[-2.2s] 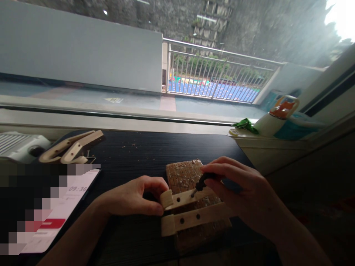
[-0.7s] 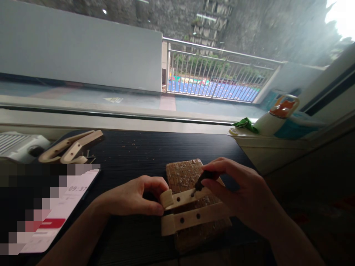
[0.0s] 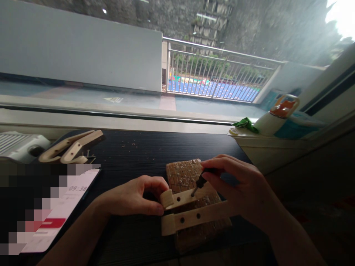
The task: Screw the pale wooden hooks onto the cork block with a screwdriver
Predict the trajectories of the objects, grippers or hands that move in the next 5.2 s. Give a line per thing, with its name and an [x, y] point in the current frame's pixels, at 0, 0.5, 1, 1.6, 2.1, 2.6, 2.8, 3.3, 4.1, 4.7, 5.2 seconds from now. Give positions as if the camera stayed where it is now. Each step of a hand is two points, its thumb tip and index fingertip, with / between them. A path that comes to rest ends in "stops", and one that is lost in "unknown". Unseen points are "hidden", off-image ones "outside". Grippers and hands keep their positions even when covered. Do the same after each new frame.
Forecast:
right hand: [207, 176]/[201, 170] [211, 179]/[197, 171] [206, 179]/[200, 170] [207, 179]/[197, 168] [207, 178]/[196, 170] [203, 179]/[202, 170] [203, 179]/[198, 170] [204, 181]/[195, 169] [209, 177]/[201, 166] [202, 184]/[209, 177] [202, 181]/[196, 170]

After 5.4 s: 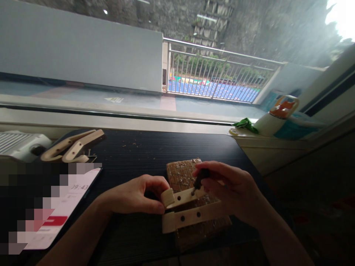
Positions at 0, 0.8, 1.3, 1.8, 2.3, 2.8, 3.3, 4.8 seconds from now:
right hand: [203, 181]/[195, 169] [205, 181]/[197, 170] [203, 179]/[207, 172] [206, 180]/[200, 173] [212, 178]/[197, 172] [205, 182]/[196, 171] [213, 180]/[199, 173] [205, 181]/[204, 171]

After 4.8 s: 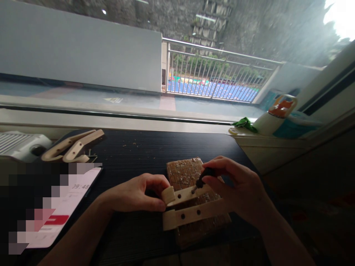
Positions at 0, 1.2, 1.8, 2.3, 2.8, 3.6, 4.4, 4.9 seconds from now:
right hand: [205, 179]/[204, 170] [208, 176]/[205, 177] [207, 179]/[205, 181] [209, 180]/[202, 179] [208, 180]/[205, 180] [205, 180]/[199, 180] [207, 177]/[205, 181] [210, 177]/[202, 177]

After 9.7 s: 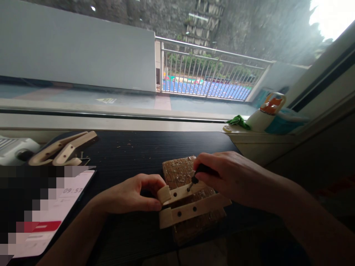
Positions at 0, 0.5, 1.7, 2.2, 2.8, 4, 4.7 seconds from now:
right hand: [199, 173]/[202, 178] [201, 176]/[207, 185] [195, 176]/[200, 177] [200, 178]/[202, 183] [205, 181]/[209, 188] [195, 178]/[198, 182] [193, 180]/[197, 186]

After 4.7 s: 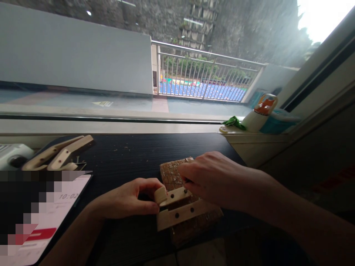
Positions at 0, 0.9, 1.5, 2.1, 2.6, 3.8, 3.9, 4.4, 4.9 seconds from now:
left hand: [163, 210]/[164, 203] [163, 210]/[165, 204] [162, 210]/[165, 204] [163, 211]/[165, 204] [162, 210]/[164, 204] [163, 210]/[164, 205] [163, 210]/[163, 206] [163, 210]/[159, 209] [164, 198]/[159, 209]
right hand: [189, 181]/[193, 187] [194, 180]/[196, 183] [192, 179]/[197, 182] [194, 178]/[197, 184] [195, 186]/[197, 194] [192, 181]/[196, 183] [195, 182]/[198, 184] [195, 183]/[199, 188] [199, 184]/[200, 192]

